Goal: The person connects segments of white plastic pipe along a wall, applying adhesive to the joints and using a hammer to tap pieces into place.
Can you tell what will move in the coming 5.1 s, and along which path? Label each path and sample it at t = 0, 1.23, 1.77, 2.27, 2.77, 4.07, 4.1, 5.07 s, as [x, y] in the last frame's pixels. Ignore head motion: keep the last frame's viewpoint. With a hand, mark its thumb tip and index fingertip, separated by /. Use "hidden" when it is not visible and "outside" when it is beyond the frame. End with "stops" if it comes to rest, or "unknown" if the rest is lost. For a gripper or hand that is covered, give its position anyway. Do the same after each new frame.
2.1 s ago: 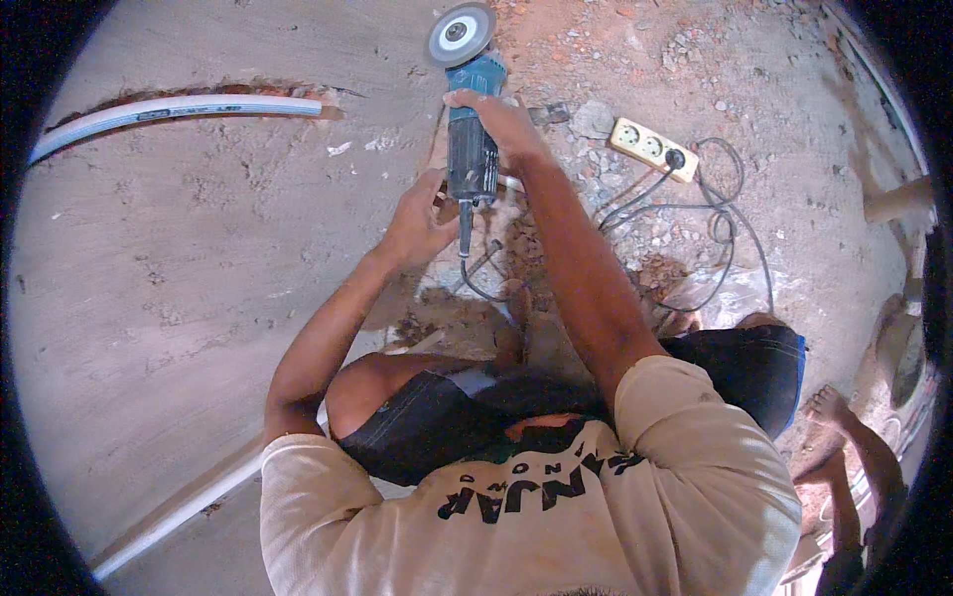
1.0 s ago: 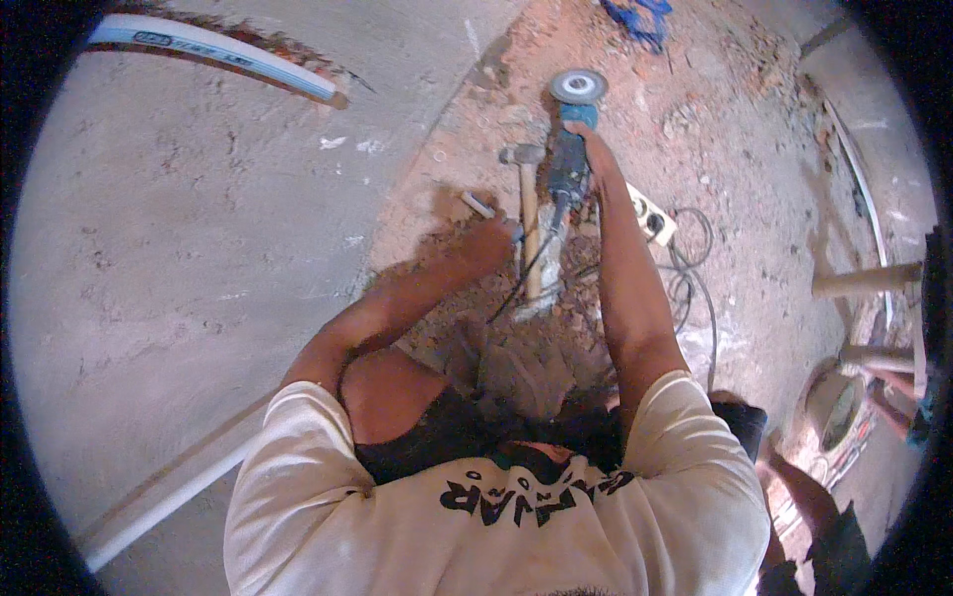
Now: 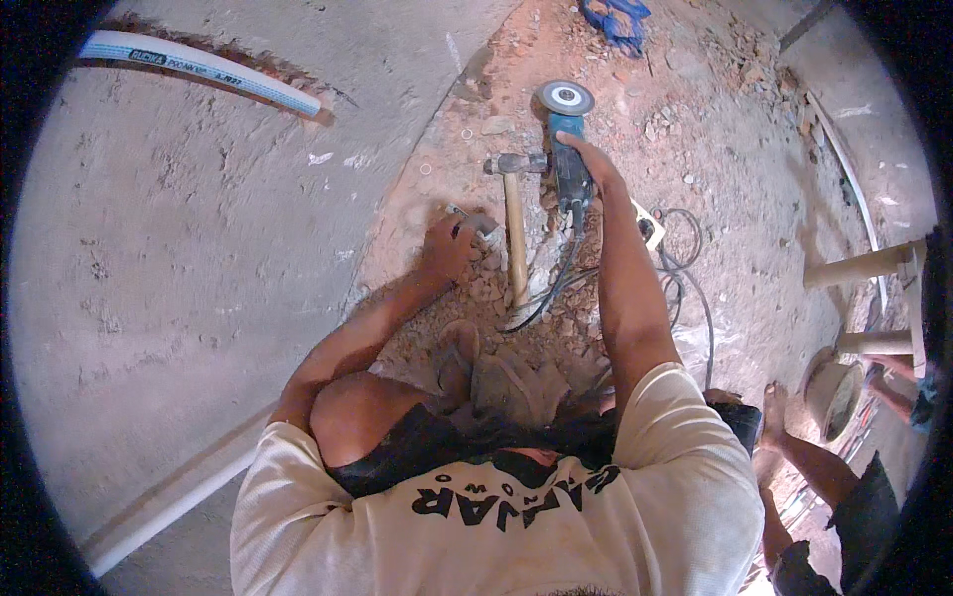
teal angle grinder: [569, 153] [570, 131] [577, 150] stops
grey pipe elbow fitting: [479, 225] [430, 177] [384, 145] [344, 111] [330, 110] [339, 115] [341, 113] [325, 112]
left hand: [467, 232]/[461, 227] [421, 171]/[426, 182] [373, 136]/[359, 157] [274, 93]/[242, 75] [264, 96]/[251, 65] [273, 96]/[277, 72] [273, 96]/[278, 71] [261, 104]/[270, 73]
right hand: [556, 137]/[556, 153] [542, 144]/[564, 132] [388, 163]/[394, 133] [352, 127]/[364, 113] [327, 122]/[340, 103] [330, 128]/[345, 112] [330, 127]/[345, 110] [313, 130]/[320, 113]

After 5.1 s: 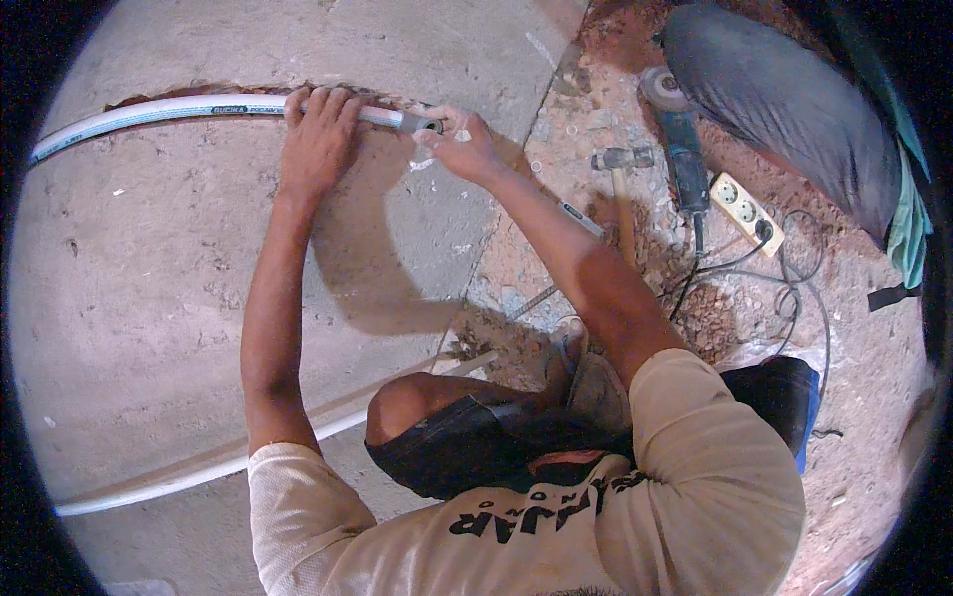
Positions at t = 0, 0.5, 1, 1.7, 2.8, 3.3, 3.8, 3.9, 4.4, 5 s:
left hand: [355, 125]/[356, 98] [355, 125]/[355, 98] [365, 127]/[362, 100] [368, 128]/[362, 102] [364, 124]/[360, 102] [367, 124]/[363, 101] [370, 124]/[364, 102] [372, 126]/[364, 105] [385, 137]/[375, 106] [387, 137]/[377, 103]
right hand: [414, 139]/[420, 123] [413, 136]/[416, 119] [409, 112]/[414, 119] [415, 109]/[422, 112] [432, 130]/[431, 130] [450, 128]/[444, 122] [407, 139]/[434, 112] [408, 143]/[442, 109] [414, 155]/[426, 135] [419, 156]/[427, 127]

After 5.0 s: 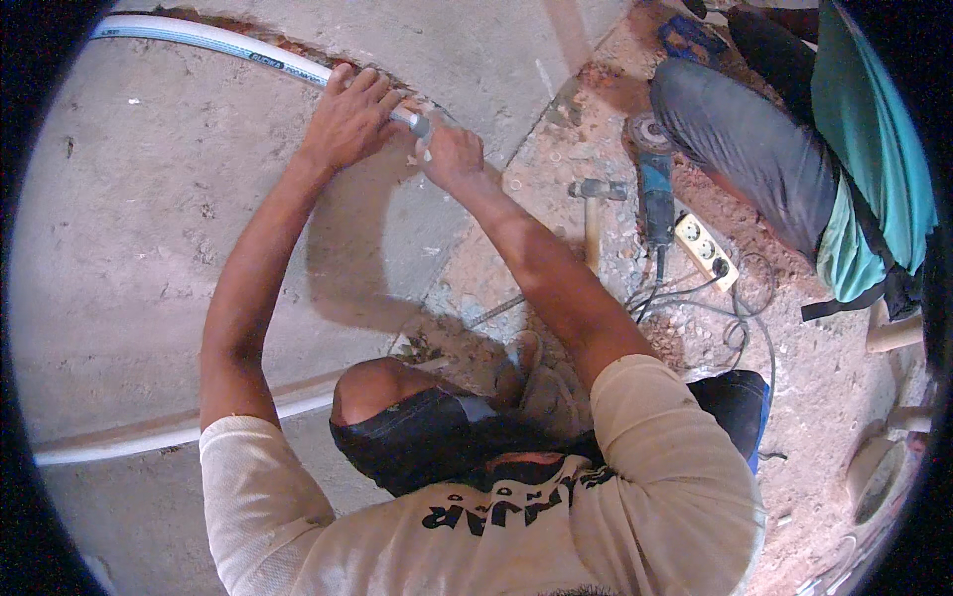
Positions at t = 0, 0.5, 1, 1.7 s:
grey pipe elbow fitting: [420, 127] [426, 126] [471, 147] [537, 129]
left hand: [396, 125]/[397, 90] [399, 124]/[400, 93] [390, 125]/[392, 94] [540, 144]/[532, 121]
right hand: [417, 151]/[431, 126] [416, 153]/[427, 124] [456, 165]/[468, 147] [508, 154]/[511, 140]

